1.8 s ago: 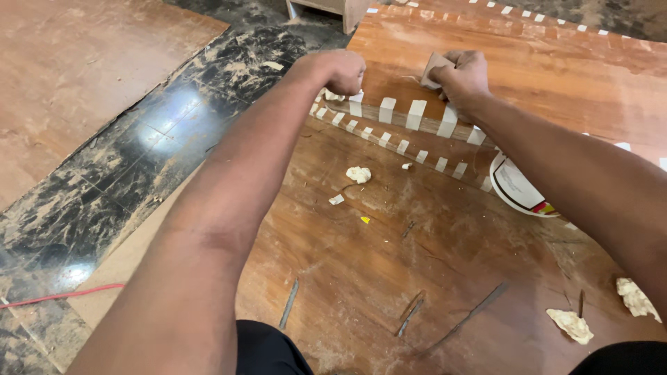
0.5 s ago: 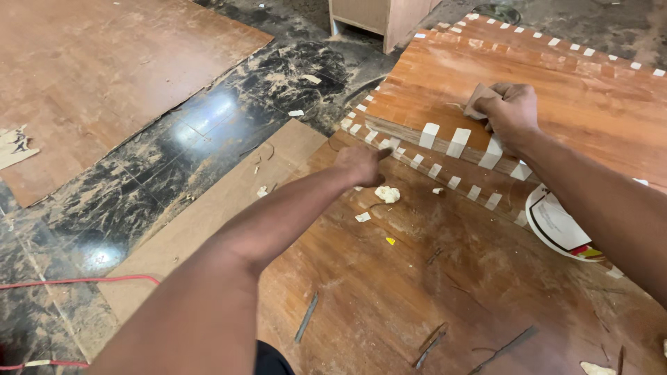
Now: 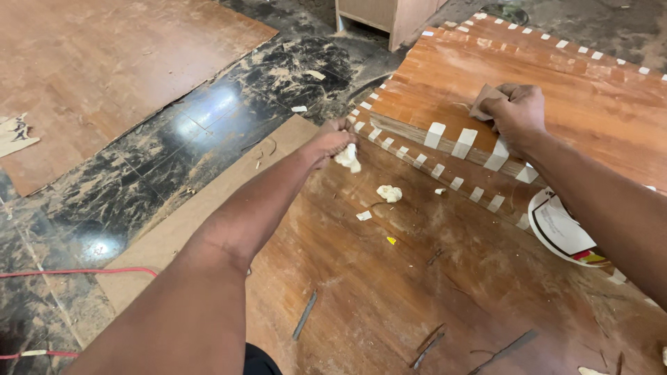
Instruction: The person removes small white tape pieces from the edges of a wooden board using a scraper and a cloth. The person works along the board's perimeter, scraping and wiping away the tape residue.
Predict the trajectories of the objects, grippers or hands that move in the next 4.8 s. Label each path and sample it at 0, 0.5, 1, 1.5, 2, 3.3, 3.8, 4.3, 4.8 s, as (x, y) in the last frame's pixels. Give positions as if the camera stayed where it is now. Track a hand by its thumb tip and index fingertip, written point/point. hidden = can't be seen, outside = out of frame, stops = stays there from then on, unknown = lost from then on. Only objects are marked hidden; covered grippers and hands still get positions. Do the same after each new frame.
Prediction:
small flat brown scraper: (486, 102) (485, 102) (485, 101) (482, 100) (439, 101) (475, 94) (484, 98) (480, 103) (475, 106)
crumpled wad of white tape: (348, 157) (363, 157) (349, 153) (339, 162) (364, 157) (391, 148) hidden hidden hidden
white tape strip: (435, 134) (435, 134) (435, 134) (435, 134) (435, 134) (428, 134) (425, 150) (420, 150) hidden
left hand: (359, 140)/(359, 133) (381, 136)/(378, 135) (365, 130)/(362, 134) (356, 144)/(358, 148) (396, 130)/(386, 124) (420, 117)/(426, 123) (407, 190)/(424, 151) (407, 195)/(410, 165) (402, 172)/(399, 175)
right hand: (485, 103)/(483, 104) (486, 102)/(484, 100) (484, 102)/(483, 100) (481, 102)/(479, 102) (436, 108)/(435, 101) (476, 93)/(476, 89) (483, 98)/(483, 98) (479, 104)/(476, 99) (474, 110)/(469, 105)

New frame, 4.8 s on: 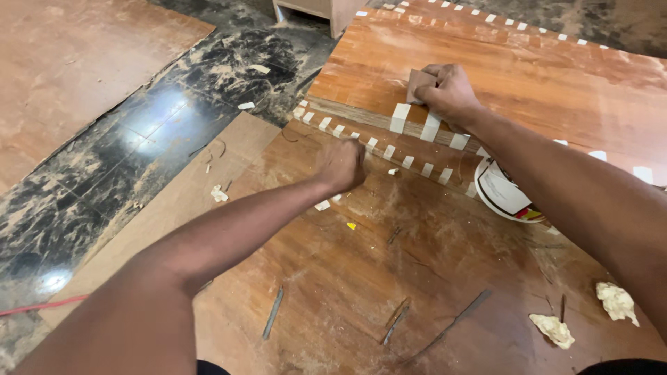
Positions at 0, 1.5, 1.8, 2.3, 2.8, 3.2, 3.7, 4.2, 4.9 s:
small flat brown scraper: (419, 86) (446, 77) (447, 80) (446, 83) (448, 84) (450, 87) (449, 84) (441, 90) (442, 91)
crumpled wad of white tape: hidden hidden (345, 167) (360, 199) (365, 177) (367, 135) (372, 134) (376, 136) (377, 127)
white tape strip: (399, 118) (403, 118) (392, 135) (390, 163) (397, 139) (407, 113) hidden hidden hidden
left hand: (358, 160)/(356, 163) (396, 99)/(400, 102) (386, 148)/(376, 151) (398, 183)/(387, 181) (392, 146)/(392, 142) (397, 101)/(396, 104) (406, 106)/(396, 107) (401, 110)/(399, 103) (406, 101)/(413, 97)
right hand: (418, 91)/(414, 86) (449, 74)/(461, 75) (448, 78)/(452, 78) (446, 89)/(443, 83) (447, 91)/(444, 78) (448, 92)/(442, 86) (445, 91)/(443, 83) (439, 95)/(434, 88) (442, 98)/(437, 91)

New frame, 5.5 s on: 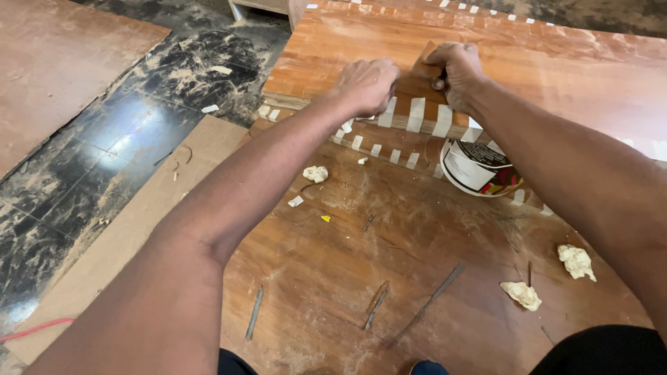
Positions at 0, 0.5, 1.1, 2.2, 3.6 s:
small flat brown scraper: (427, 61) (432, 61) (427, 62) (436, 84) (456, 64)
crumpled wad of white tape: (348, 124) (365, 110) (335, 188) (419, 192) (364, 110)
white tape strip: (387, 112) (384, 110) (380, 134) hidden hidden
left hand: (379, 85)/(382, 88) (369, 85)/(372, 92) (357, 173)/(380, 138) (409, 164)/(383, 161) (399, 93)/(404, 87)
right hand: (429, 58)/(442, 50) (436, 56)/(442, 57) (431, 57)/(431, 57) (431, 87)/(434, 70) (453, 57)/(458, 54)

